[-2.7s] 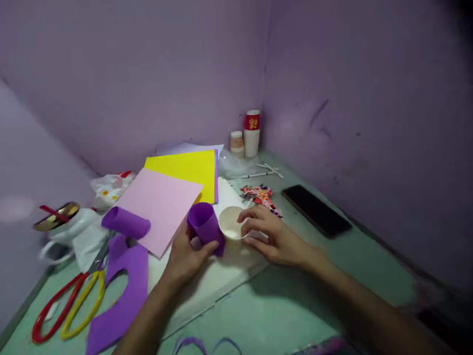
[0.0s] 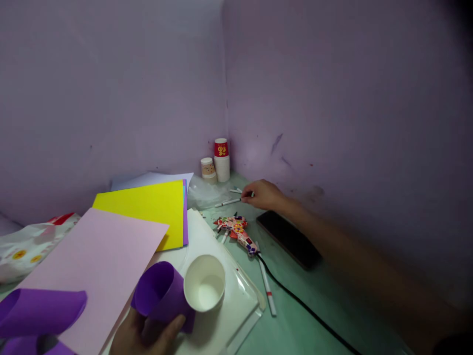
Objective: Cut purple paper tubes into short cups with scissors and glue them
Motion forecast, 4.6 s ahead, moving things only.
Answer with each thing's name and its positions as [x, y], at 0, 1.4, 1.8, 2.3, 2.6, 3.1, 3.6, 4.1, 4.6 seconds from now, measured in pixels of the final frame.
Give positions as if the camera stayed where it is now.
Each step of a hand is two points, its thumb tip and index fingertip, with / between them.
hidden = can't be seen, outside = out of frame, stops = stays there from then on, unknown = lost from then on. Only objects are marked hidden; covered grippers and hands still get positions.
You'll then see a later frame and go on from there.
white marker with green tip: [225, 237] hidden hidden [196, 219] [235, 188] [240, 222] [231, 254] [221, 258] [218, 262]
right hand: [242, 198]/[243, 195] [222, 245]/[223, 247] [218, 234]/[216, 235] [200, 205]/[199, 201] [261, 189]/[265, 188] [257, 210]/[256, 212] [250, 244]/[238, 249] [231, 250]/[223, 257] [227, 257]/[220, 260]

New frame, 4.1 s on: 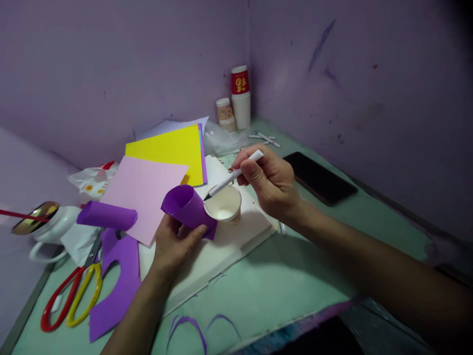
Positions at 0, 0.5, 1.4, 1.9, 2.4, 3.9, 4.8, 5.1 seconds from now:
large purple paper tube: [189, 211] [189, 211] [188, 210] [187, 210] [187, 210] [129, 213] [136, 207] [101, 211]
small patterned paper cup: [223, 205] [223, 205] [223, 205] [223, 205] [223, 205] [223, 205] [235, 183] [207, 173]
white marker with green tip: [234, 176] [230, 179] [239, 173] [233, 179] [238, 176] [242, 137] stops
left hand: [207, 224]/[191, 209] [207, 224]/[192, 209] [207, 224]/[192, 209] [207, 223]/[191, 210] [208, 226]/[191, 212] [126, 216]/[123, 199] [127, 208]/[122, 204] [89, 213]/[91, 207]
right hand: [243, 160]/[235, 172] [238, 167]/[232, 175] [252, 155]/[244, 167] [236, 168]/[234, 178] [247, 160]/[242, 171] [191, 168]/[186, 167] [234, 182]/[230, 169] [212, 181]/[208, 174]

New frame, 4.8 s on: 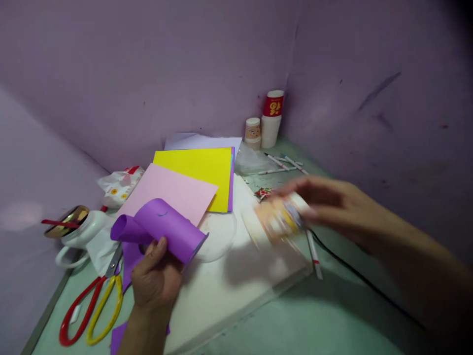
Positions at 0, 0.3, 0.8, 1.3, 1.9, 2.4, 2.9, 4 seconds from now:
large purple paper tube: [171, 230] [143, 234] [130, 240] [183, 244] [216, 259] [203, 257] [182, 250] [232, 239]
small patterned paper cup: [276, 220] [240, 199] [237, 200] hidden hidden [224, 231] [269, 151] [277, 163]
scissors with red and yellow handles: [100, 291] [100, 291] [100, 291] [100, 291] [100, 291] [100, 291] [100, 291] [91, 300]
left hand: [165, 232]/[158, 224] [134, 237]/[134, 229] [106, 250]/[113, 231] [178, 249]/[173, 242] [220, 269]/[209, 227] [195, 266]/[192, 231] [179, 251]/[172, 228] [121, 299]/[120, 286]
right hand: [279, 221]/[273, 204] [246, 209]/[242, 200] [221, 239]/[213, 222] [235, 222]/[220, 217] [227, 245]/[222, 221] [237, 241]/[218, 222] [258, 150]/[255, 145] [225, 265]/[226, 221]

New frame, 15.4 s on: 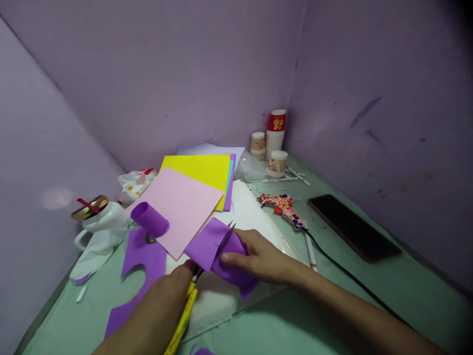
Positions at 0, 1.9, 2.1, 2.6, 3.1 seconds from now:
large purple paper tube: [227, 257] [240, 239] [244, 240] [243, 242] [241, 245]
scissors with red and yellow handles: [192, 282] [184, 232] stops
flattened purple paper offcut: [206, 243] [174, 211] stops
right hand: [220, 259]/[223, 257] [242, 264]/[228, 224] [240, 261]/[231, 228] [245, 243]/[237, 212] [245, 228]/[239, 231]

